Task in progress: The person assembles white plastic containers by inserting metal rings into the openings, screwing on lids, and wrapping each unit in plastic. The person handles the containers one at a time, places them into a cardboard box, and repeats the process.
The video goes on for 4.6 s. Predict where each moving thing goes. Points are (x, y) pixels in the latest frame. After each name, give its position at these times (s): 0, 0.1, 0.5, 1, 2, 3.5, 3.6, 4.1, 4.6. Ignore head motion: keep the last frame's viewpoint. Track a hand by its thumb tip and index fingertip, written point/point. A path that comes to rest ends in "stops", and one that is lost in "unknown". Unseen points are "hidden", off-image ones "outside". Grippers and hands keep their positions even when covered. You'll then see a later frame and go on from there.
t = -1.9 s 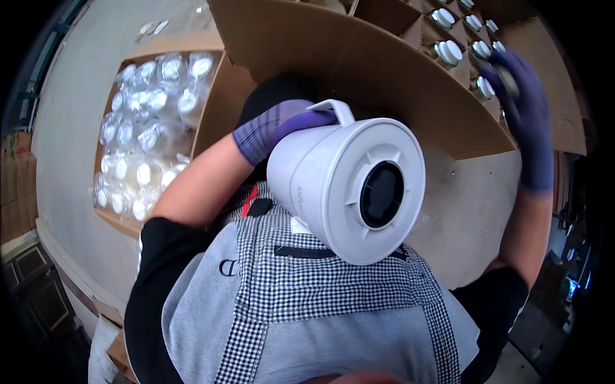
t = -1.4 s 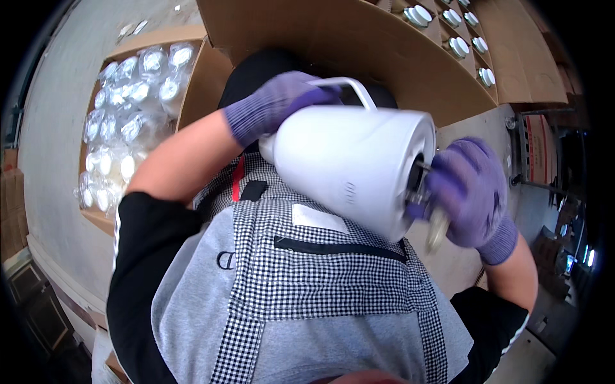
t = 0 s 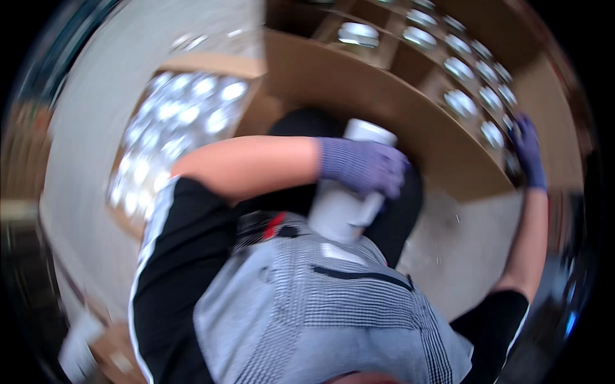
white thermos jug with handle: (348, 192) (362, 195) (360, 188) (351, 212) (349, 199) (338, 199) (343, 183) (197, 161) (225, 166)
clear plastic bag: (218, 121) (218, 121) (223, 116) (211, 101) (399, 66) (333, 203) (327, 185) (197, 161) (225, 166)
left hand: (377, 202)/(384, 194) (396, 199)/(398, 187) (232, 112)/(220, 109) (203, 105)/(213, 100) (375, 75)/(370, 62) (394, 174)/(398, 156) (369, 154)/(362, 139) (173, 178)/(175, 167) (210, 182)/(211, 182)
right hand: (511, 127)/(514, 115) (515, 140)/(517, 128) (413, 115)/(416, 92) (391, 140)/(391, 137) (422, 117)/(425, 103) (271, 229)/(285, 197) (277, 230)/(290, 197) (236, 134)/(225, 127) (309, 139)/(304, 111)

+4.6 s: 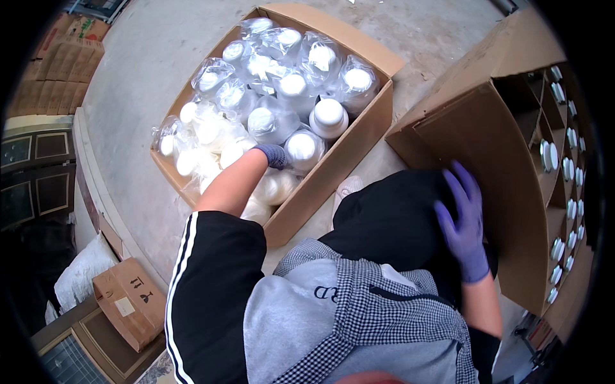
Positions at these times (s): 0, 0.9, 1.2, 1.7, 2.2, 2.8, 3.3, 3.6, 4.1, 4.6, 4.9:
white thermos jug with handle: (328, 122) (318, 102) (267, 81) (408, 279) (412, 273) (395, 243) (404, 313) (395, 340) (398, 340) (411, 338) (403, 346)
white cup-shaped lid: (329, 112) (336, 144) (377, 180) (542, 150) stops
round white base with black plug: hidden hidden hidden (455, 299) (455, 297) (451, 284) (420, 353) (421, 364) (423, 356) (421, 347) (419, 347)
left hand: (281, 164)/(281, 163) (306, 125)/(303, 112) (233, 146)/(243, 131) (364, 296)/(396, 268) (418, 258)/(412, 244) (383, 237)/(402, 221) (417, 358)/(469, 332) (392, 380)/(455, 350) (390, 365)/(455, 338) (388, 368)/(464, 330) (409, 354)/(459, 339)
right hand: (441, 206)/(449, 172) (375, 209)/(397, 167) (381, 227)/(365, 221) (449, 277)/(454, 226) outside/(451, 355) (438, 297)/(462, 277) (413, 340)/(440, 325) (410, 364)/(440, 334) (433, 354)/(441, 317) (423, 349)/(424, 314) (427, 339)/(422, 316)

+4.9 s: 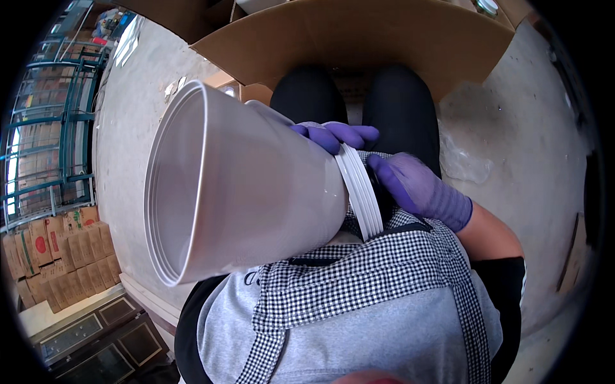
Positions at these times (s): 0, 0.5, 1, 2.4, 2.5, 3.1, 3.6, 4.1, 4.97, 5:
white thermos jug with handle: (245, 184) (238, 135) (229, 141) (272, 161) (324, 157) (443, 152) (461, 179) (445, 137) (437, 145) (435, 143)
white cup-shaped lid: (257, 1) (257, 1) (257, 1) hidden hidden hidden hidden outside (376, 127) (373, 125)
round white base with black plug: (360, 192) outside hidden outside stops
silvered glass vacuum liner: hidden hidden hidden (419, 152) (426, 150) (420, 148) (453, 177) (409, 113) hidden hidden
left hand: (275, 190)/(306, 131) (262, 111)/(288, 95) (242, 110)/(259, 101) (227, 145)/(233, 133) (277, 126)/(281, 118) (402, 193)/(401, 95) (419, 209)/(413, 116) outside (356, 144)/(370, 96) (353, 135)/(362, 89)
right hand: (367, 179)/(361, 170) outside outside (451, 170)/(456, 128) (451, 169)/(456, 125) (448, 159)/(447, 126) (439, 140)/(436, 108) (433, 147)/(436, 113) (442, 148)/(431, 127) (442, 148)/(430, 128)

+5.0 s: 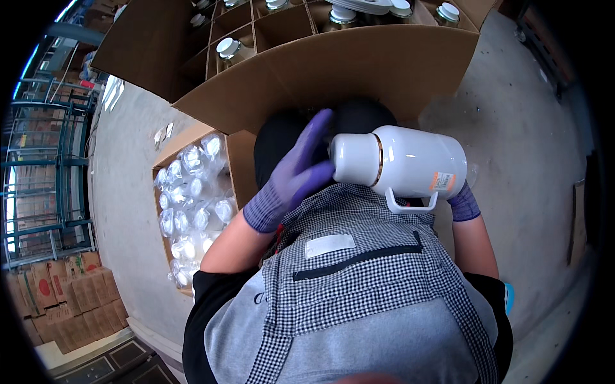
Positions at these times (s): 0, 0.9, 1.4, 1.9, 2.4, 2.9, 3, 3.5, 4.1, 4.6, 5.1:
white thermos jug with handle: (416, 163) (288, 184) (319, 159) (351, 176) (330, 174) (355, 164) (357, 172) (374, 184) (379, 190) (367, 180) (390, 203)
small metal hand tool: outside outside outside outside outside outside outside outside (427, 46) (415, 173) (428, 135)
white cup-shaped lid: (354, 158) hidden hidden (288, 207) (273, 191) (260, 177) hidden hidden hidden hidden (316, 200)
round white base with black plug: (363, 6) outside (354, 115) (400, 147) (402, 143) (417, 143) (415, 148) (422, 174) (417, 177) (426, 172) (446, 199)
left hand: (331, 178)/(336, 129) (239, 178)/(250, 164) (258, 149)/(275, 138) (311, 155)/(316, 140) (261, 151)/(275, 142) (301, 161)/(299, 140) (300, 154)/(306, 146) (320, 159)/(331, 155) (348, 143)/(363, 156) (302, 141)/(317, 135) (356, 156)/(366, 150)
right hand: (423, 168)/(410, 149) (328, 26)/outside (338, 194)/(282, 65) (372, 239)/(324, 95) (396, 212)/(369, 97) (392, 141)/(375, 110) (395, 150)/(387, 112) (406, 158)/(393, 80) (440, 109)/(407, 80) (434, 193)/(434, 177) (441, 238)/(416, 222)

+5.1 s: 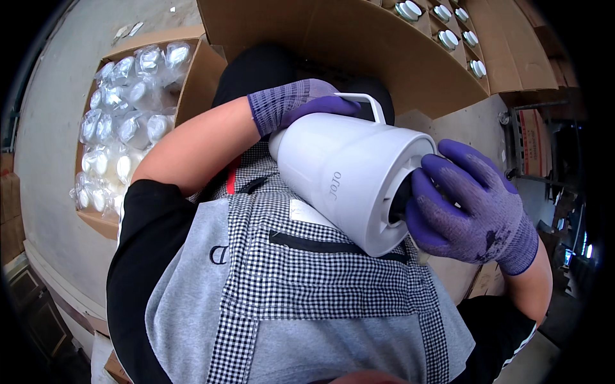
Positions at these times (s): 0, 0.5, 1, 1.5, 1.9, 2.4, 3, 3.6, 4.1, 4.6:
white thermos jug with handle: (348, 178) (350, 121) (345, 84) (308, 127) (328, 122) (288, 132) (313, 122) (313, 122) (296, 111) (155, 105)
small metal hand tool: (441, 139) (454, 122) (470, 40) hidden hidden hidden hidden hidden hidden hidden
clear plastic bag: (178, 58) (178, 58) (178, 58) (178, 58) (180, 59) outside outside (317, 110) (299, 108) (154, 99)
white cup-shaped lid: (277, 146) (285, 114) (294, 80) (304, 47) (344, 60) (299, 69) (335, 49) (335, 49) (329, 60) (143, 156)
round white base with black plug: (402, 195) (398, 122) (374, 50) hidden hidden hidden hidden hidden hidden hidden
left hand: (347, 120)/(353, 120) (310, 87)/(314, 79) (299, 111)/(299, 88) (302, 91)/(321, 81) (172, 63)/(169, 68) unknown
right hand: (425, 219)/(420, 193) (445, 117)/(447, 101) (470, 45)/(465, 16) (325, 56)/(315, 44) (331, 42)/(328, 46) (274, 61)/(262, 26) (350, 46)/(351, 31) (332, 220)/(321, 207) (259, 176)/(250, 154) (216, 63)/(196, 57)

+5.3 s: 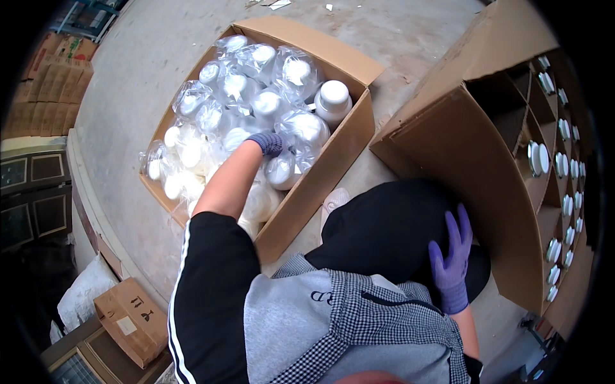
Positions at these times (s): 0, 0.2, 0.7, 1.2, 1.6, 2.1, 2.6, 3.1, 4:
white thermos jug with handle: (332, 107) (332, 107) (334, 95) (296, 263) (404, 289) (397, 357) (406, 320) (347, 354) outside
white cup-shaped lid: (307, 129) hidden hidden hidden hidden (310, 161) (310, 161) hidden hidden
white cup-shaped lid: (333, 94) (333, 94) (336, 74) (486, 216) (527, 152) (527, 152) (527, 152) (527, 152) hidden
round white base with black plug: hidden hidden hidden hidden (427, 288) (425, 356) (450, 304) (436, 335) (409, 373)
left hand: (281, 152)/(276, 153) (298, 109)/(292, 110) (317, 107)/(307, 100) (241, 209)/(239, 189) (330, 252)/(345, 237) (393, 284)/(400, 256) (380, 278)/(387, 263) (400, 288)/(419, 273) (389, 361)/(432, 357)
right hand: (433, 246)/(449, 214) (430, 242)/(449, 211) (428, 242)/(448, 207) (456, 258)/(524, 197) (445, 304)/(499, 222) (416, 361)/(436, 336) (433, 382)/(467, 341) (478, 330)/(470, 310) (413, 374)/(430, 346)

